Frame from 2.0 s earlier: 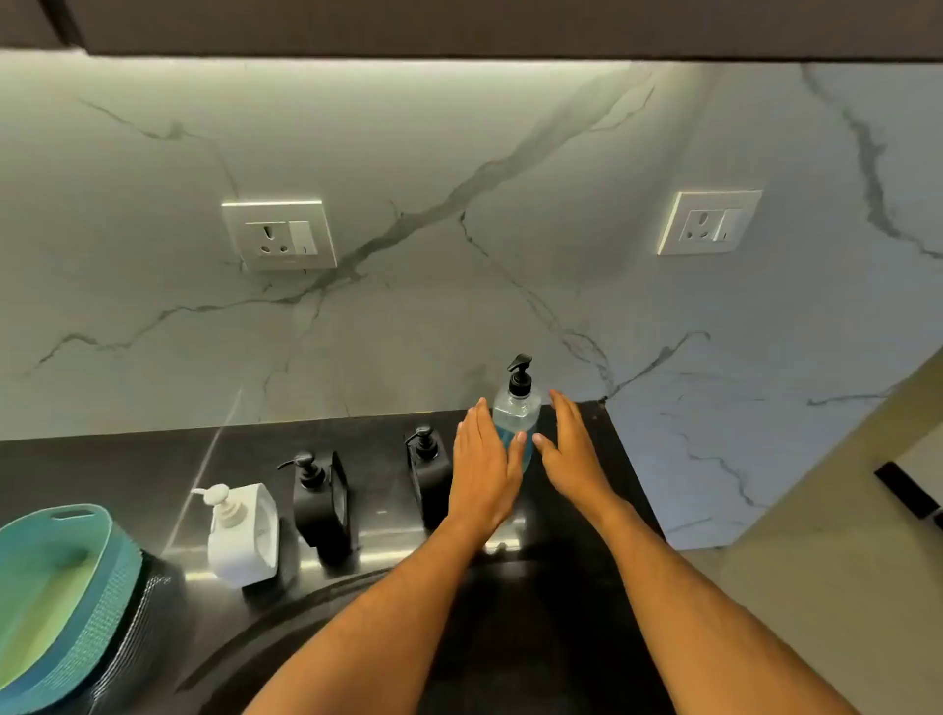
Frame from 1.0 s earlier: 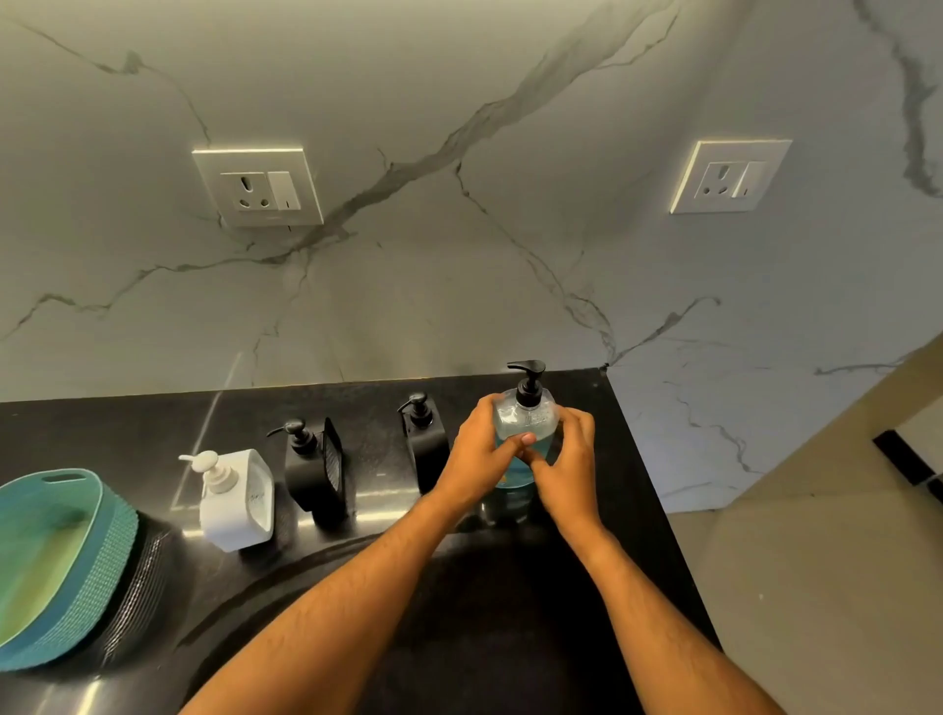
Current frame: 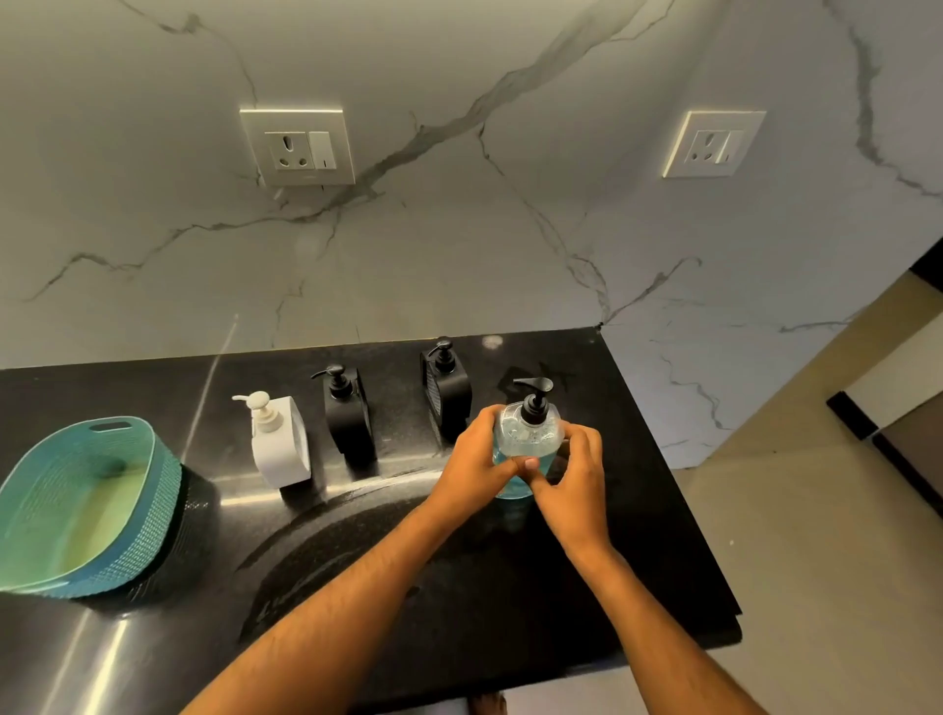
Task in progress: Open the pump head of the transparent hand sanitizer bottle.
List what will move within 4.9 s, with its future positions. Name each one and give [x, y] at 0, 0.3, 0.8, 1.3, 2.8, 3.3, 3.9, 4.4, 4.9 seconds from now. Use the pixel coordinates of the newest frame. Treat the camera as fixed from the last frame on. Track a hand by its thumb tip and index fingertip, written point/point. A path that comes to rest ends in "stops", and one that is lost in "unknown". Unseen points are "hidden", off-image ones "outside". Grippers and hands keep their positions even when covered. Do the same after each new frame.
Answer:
transparent sanitizer bottle: [525, 447] [526, 446] [522, 452] [520, 451] [520, 448] [526, 446] [526, 448] [526, 449] [530, 420]
black pump head with long tube: [535, 401] [534, 399] [539, 397] [539, 397] [540, 395] [569, 361] [630, 350] [693, 374] [702, 377]
left hand: [539, 459]/[517, 409] [539, 452]/[513, 395] [542, 452]/[523, 405] [541, 452]/[523, 406] [543, 463]/[518, 406] [544, 463]/[517, 404] [542, 462]/[518, 405] [543, 460]/[520, 406] [546, 427]/[521, 381]
right hand: [520, 466]/[546, 427] [535, 446]/[566, 393] [519, 418]/[530, 386] [511, 413]/[540, 367] [515, 408]/[535, 385] [547, 377]/[551, 349] [591, 359]/[611, 329] [655, 369]/[684, 351] [682, 366]/[710, 370]

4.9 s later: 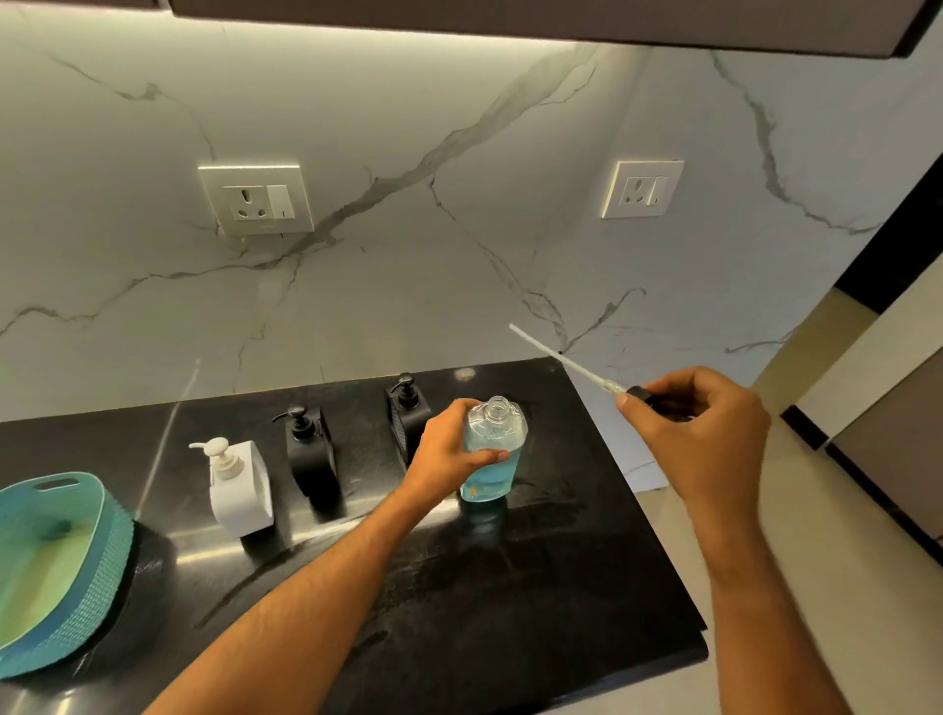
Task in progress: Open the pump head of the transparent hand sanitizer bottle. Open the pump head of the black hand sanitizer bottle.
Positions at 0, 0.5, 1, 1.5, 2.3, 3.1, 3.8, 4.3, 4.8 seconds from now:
transparent sanitizer bottle: [492, 448] [499, 420] stops
black pump head with long tube: [638, 398] [571, 469] [562, 488] [558, 491] stops
black sanitizer bottle: [408, 420] [408, 420] [408, 420] [408, 420] [408, 420] [412, 418] [395, 460] [369, 527] [363, 548]
black pump head with short tube: [404, 388] [404, 388] [404, 388] [404, 388] [404, 388] [408, 389] [389, 430] [363, 508] [358, 529]
left hand: [508, 454]/[483, 410] [513, 421]/[493, 384] [514, 427]/[493, 384] [509, 429]/[489, 385] [417, 461]/[377, 424] [402, 423]/[372, 396] [406, 471]/[360, 420] [375, 548]/[351, 498] [372, 568]/[342, 529]
right hand: [621, 389]/[645, 390] [555, 475]/[570, 463] [545, 497]/[561, 474] [541, 502]/[559, 480] [451, 493]/[475, 451] [401, 441]/[424, 419] [402, 484]/[415, 448] [394, 555]/[387, 499] [381, 565]/[389, 503]

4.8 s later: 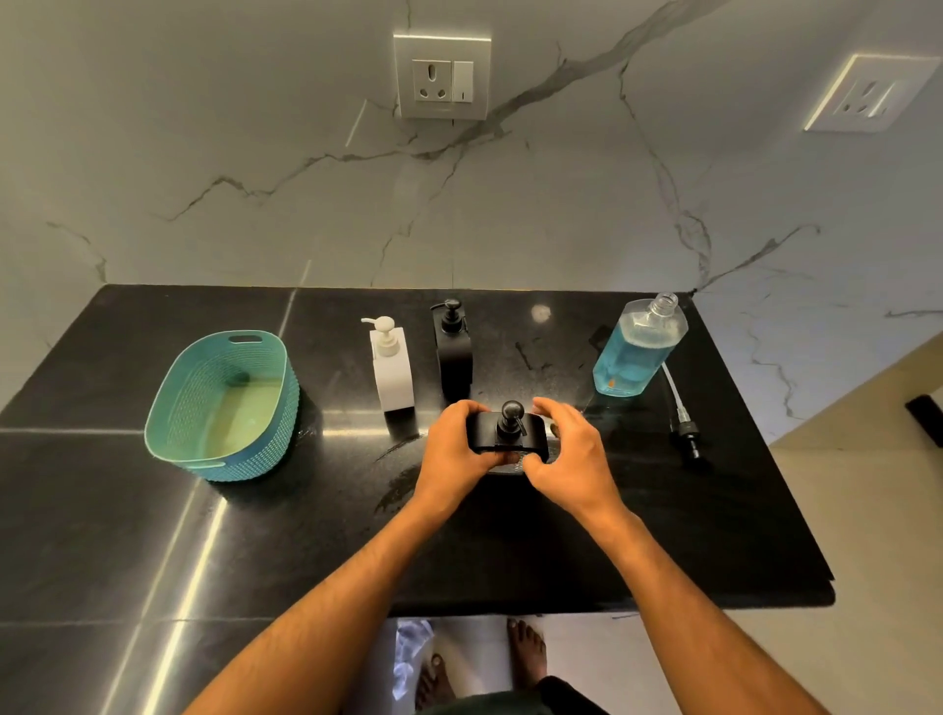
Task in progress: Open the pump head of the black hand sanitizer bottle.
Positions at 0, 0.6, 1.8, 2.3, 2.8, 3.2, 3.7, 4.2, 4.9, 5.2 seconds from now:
black sanitizer bottle: [508, 438] [490, 437] [491, 434] [489, 436] [498, 439] [505, 434] [492, 428] [488, 434] [494, 419] [504, 390]
black pump head with short tube: [511, 419] [509, 416] [503, 413] [501, 417] [516, 407] [550, 404] [575, 436] [559, 479] [563, 465] [567, 488]
left hand: [518, 456]/[490, 418] [504, 455]/[496, 417] [512, 457]/[498, 414] [508, 457]/[498, 417] [510, 463]/[497, 420] [512, 453]/[490, 417] [519, 448]/[475, 426] [507, 462]/[484, 424] [518, 444]/[493, 410] [528, 415]/[502, 381]
right hand: [528, 455]/[536, 403] [502, 435]/[509, 413] [492, 427]/[501, 389] [491, 442]/[493, 413] [505, 421]/[510, 403] [531, 414]/[533, 390] [562, 441]/[579, 434] [542, 487]/[561, 473] [550, 464]/[578, 445] [621, 397]/[665, 371]

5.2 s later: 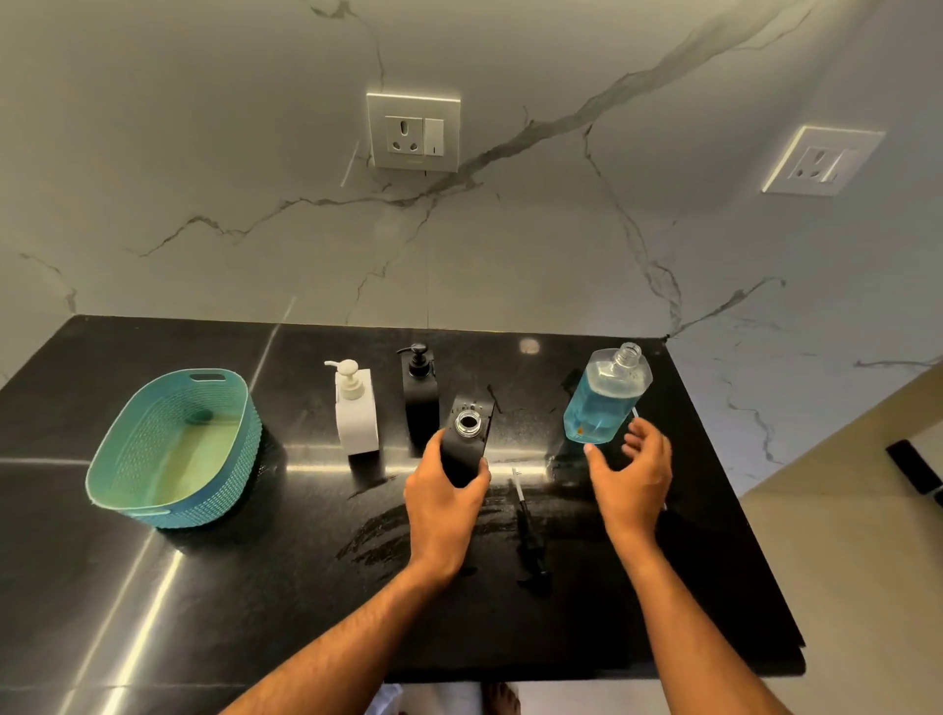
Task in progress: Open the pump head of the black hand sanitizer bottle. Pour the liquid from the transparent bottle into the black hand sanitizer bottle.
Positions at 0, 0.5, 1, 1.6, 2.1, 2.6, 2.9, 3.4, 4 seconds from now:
transparent sanitizer bottle: [607, 395] [607, 395] [606, 403] [601, 416] [586, 399] [544, 406] [540, 409] [547, 407] [553, 404]
black sanitizer bottle: [464, 439] [492, 395] [505, 386] [494, 389] [470, 398] [459, 410] stops
left hand: [489, 466]/[463, 430] [516, 416]/[489, 383] [526, 409]/[503, 377] [518, 414]/[503, 382] [499, 419]/[463, 383] [490, 444]/[452, 389] stops
right hand: [586, 448]/[629, 422] [594, 420]/[625, 365] [580, 420]/[613, 385] [571, 422]/[608, 396] [550, 413]/[596, 372] [523, 427]/[568, 383] [526, 430]/[567, 381] [533, 427]/[567, 375] [545, 424]/[566, 369]

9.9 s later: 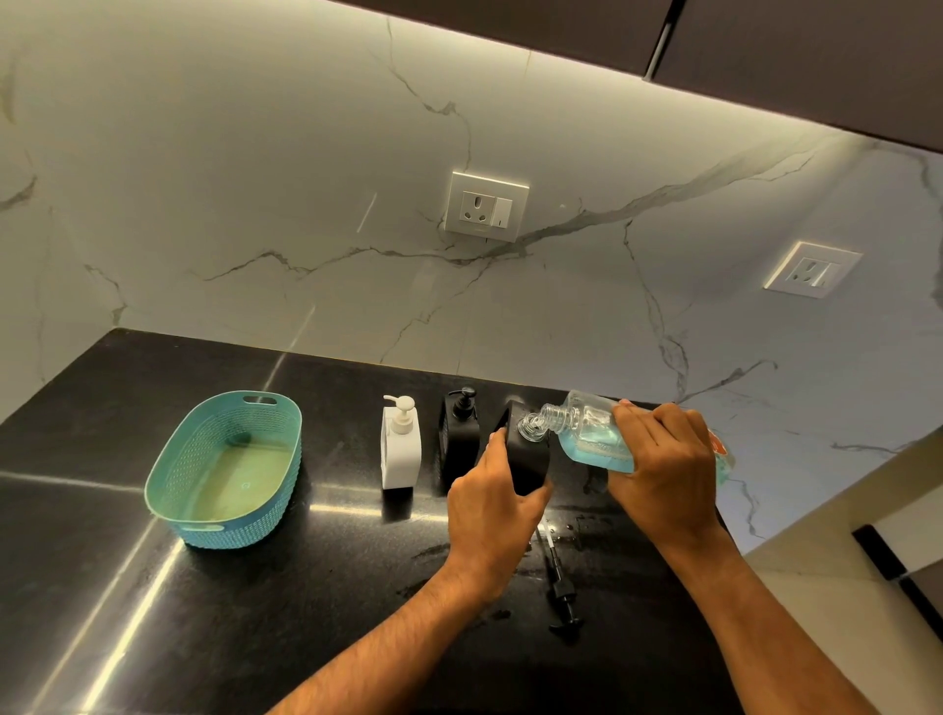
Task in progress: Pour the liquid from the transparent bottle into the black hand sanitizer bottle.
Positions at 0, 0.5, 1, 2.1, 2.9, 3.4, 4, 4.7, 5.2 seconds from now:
transparent sanitizer bottle: [614, 438] [614, 437] [614, 436] [611, 443] [636, 435] [642, 411] [617, 423] stops
black sanitizer bottle: [526, 447] [525, 448] [525, 447] [530, 445] [546, 435] [551, 450] [558, 448] [564, 451] [564, 458]
left hand: [556, 479]/[518, 430] [554, 479]/[518, 430] [555, 481]/[515, 429] [561, 475]/[520, 427] [559, 458]/[541, 426] [547, 457]/[539, 424] [549, 457]/[543, 425] [553, 461]/[549, 428] [556, 468]/[550, 433]
right hand: [606, 457]/[624, 407] [607, 459]/[624, 407] [609, 457]/[625, 406] [604, 462]/[627, 416] [609, 448]/[638, 408] [629, 421]/[642, 389] [611, 439]/[616, 405] [616, 440]/[618, 403] [631, 452]/[653, 416]

